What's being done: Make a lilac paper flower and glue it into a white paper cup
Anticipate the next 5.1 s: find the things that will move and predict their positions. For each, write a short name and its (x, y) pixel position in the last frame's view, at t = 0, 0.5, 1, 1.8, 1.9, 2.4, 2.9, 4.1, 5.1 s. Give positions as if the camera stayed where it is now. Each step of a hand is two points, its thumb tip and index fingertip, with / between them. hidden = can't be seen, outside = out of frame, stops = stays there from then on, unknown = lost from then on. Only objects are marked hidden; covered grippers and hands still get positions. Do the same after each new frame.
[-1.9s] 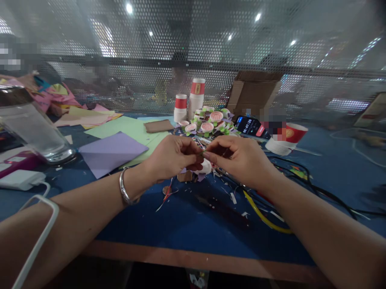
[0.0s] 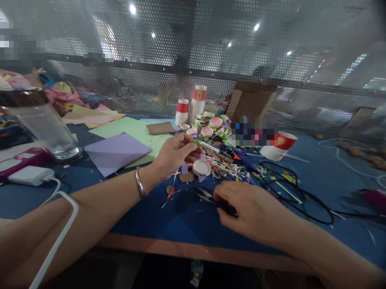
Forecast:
small green paper leaf: (196, 144) (192, 140) (194, 136) (206, 144) (205, 145) (208, 146) (208, 145) (206, 150) (207, 151)
dark-handled scissors: (220, 204) (231, 165) (211, 151) (215, 149) (215, 148) (216, 147) (215, 148) (213, 153) (216, 153)
left hand: (199, 145)/(193, 145) (195, 140)/(190, 142) (195, 137)/(190, 139) (207, 146)/(199, 148) (206, 146)/(199, 149) (210, 146)/(202, 149) (212, 145)/(202, 150) (208, 151)/(202, 152) (211, 150)/(201, 154)
right hand: (222, 206)/(219, 206) (227, 165)/(229, 171) (209, 152)/(208, 153) (214, 152)/(215, 164) (215, 152)/(215, 164) (216, 150)/(215, 164) (215, 150)/(217, 165) (214, 156)/(218, 170) (216, 152)/(222, 168)

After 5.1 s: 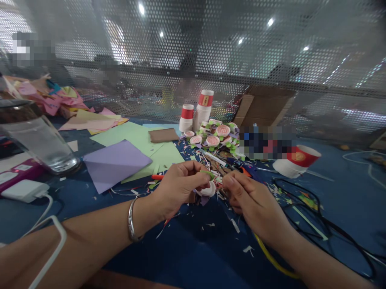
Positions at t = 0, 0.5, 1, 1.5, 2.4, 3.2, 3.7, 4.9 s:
small green paper leaf: (211, 175) (212, 172) (214, 172) (215, 172) (212, 177) (213, 188) (216, 182) (214, 179)
dark-handled scissors: (222, 179) (220, 180) (221, 178) (222, 178) (226, 177) (230, 188) (226, 184) (225, 181)
left hand: (217, 175)/(205, 177) (215, 176)/(208, 178) (217, 173)/(210, 177) (219, 173)/(211, 178) (219, 179)/(210, 180) (220, 196)/(217, 194) (218, 186)/(211, 187) (216, 184)/(212, 184)
right hand: (223, 177)/(229, 195) (218, 182)/(216, 190) (221, 181)/(219, 190) (223, 181)/(223, 194) (226, 174)/(226, 186) (216, 192)/(221, 193) (223, 183)/(222, 190) (224, 184)/(225, 193)

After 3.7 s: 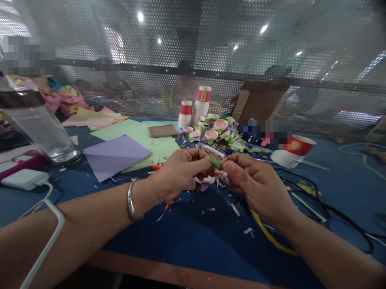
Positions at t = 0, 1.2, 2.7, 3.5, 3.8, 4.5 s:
small green paper leaf: (215, 162) (213, 160) (207, 150) (208, 158) stops
dark-handled scissors: (225, 164) (223, 161) (227, 162) (229, 170) stops
left hand: (217, 166)/(210, 167) (215, 164)/(212, 165) (212, 155)/(207, 155) (213, 165)/(210, 161) (215, 166)/(210, 163) (214, 162)/(209, 160)
right hand: (222, 161)/(221, 171) (222, 162)/(224, 174) (228, 159)/(227, 182) (230, 161)/(223, 191) (232, 163)/(224, 195) (229, 162)/(225, 192)

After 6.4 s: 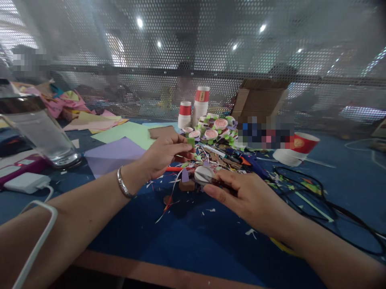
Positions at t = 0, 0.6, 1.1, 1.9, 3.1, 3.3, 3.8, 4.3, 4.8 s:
small green paper leaf: (191, 142) (216, 168) (217, 167) (215, 168) (215, 173) (215, 175) (215, 168) (215, 164) (217, 164)
dark-handled scissors: (221, 185) (236, 166) (235, 165) (235, 167) (233, 172) (233, 171) (234, 168) (235, 165) (236, 165)
left hand: (195, 147)/(190, 148) (221, 176)/(214, 175) (223, 177)/(214, 174) (216, 170)/(213, 167) (217, 179)/(215, 177) (217, 178)/(215, 176) (221, 174)/(213, 171) (223, 169)/(214, 169) (221, 171)/(216, 171)
right hand: (205, 184)/(218, 195) (214, 169)/(223, 173) (216, 170)/(219, 170) (214, 173)/(220, 173) (218, 179)/(218, 181) (218, 178)/(219, 179) (220, 173)/(222, 175) (217, 169)/(222, 174) (222, 169)/(228, 176)

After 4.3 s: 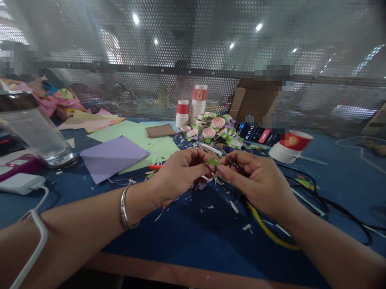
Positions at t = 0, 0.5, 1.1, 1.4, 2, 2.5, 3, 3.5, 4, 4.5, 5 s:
small green paper leaf: (213, 162) (215, 162) (208, 156) (210, 157) (212, 160) (212, 159) (211, 162) stops
dark-handled scissors: (232, 163) (234, 162) (221, 164) (220, 161) (221, 162) (221, 163) (221, 163) (220, 164) stops
left hand: (221, 166)/(212, 167) (219, 169)/(214, 169) (212, 159)/(207, 161) (213, 161)/(210, 162) (215, 165)/(210, 164) (217, 164)/(210, 163) (215, 167)/(212, 165) (214, 169)/(210, 166) (213, 169)/(209, 167) (212, 169)/(210, 168) (214, 171)/(211, 170)
right hand: (216, 167)/(220, 171) (220, 166)/(226, 173) (218, 161)/(218, 172) (215, 164)/(220, 178) (216, 166)/(221, 182) (217, 168)/(224, 184) (219, 168)/(232, 187) (217, 168)/(228, 185) (216, 168)/(227, 186) (216, 169)/(224, 185) (215, 170)/(223, 185)

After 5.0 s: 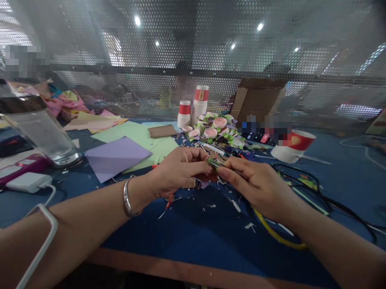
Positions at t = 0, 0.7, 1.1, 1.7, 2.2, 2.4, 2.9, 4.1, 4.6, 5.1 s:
small green paper leaf: (213, 163) (213, 164) (212, 165) (213, 164) (212, 162) (213, 160) (215, 165) (215, 171) (218, 167) (217, 163)
dark-handled scissors: (221, 165) (221, 166) (220, 166) (221, 165) (229, 163) (232, 160) (235, 163) (233, 167) (237, 164) (238, 162)
right hand: (218, 168)/(226, 184) (218, 169)/(229, 186) (218, 169)/(230, 186) (218, 170)/(228, 186) (226, 153)/(233, 170) (219, 160)/(224, 169) (215, 167)/(223, 172) (214, 171)/(220, 173) (220, 168)/(225, 171) (219, 162)/(223, 167)

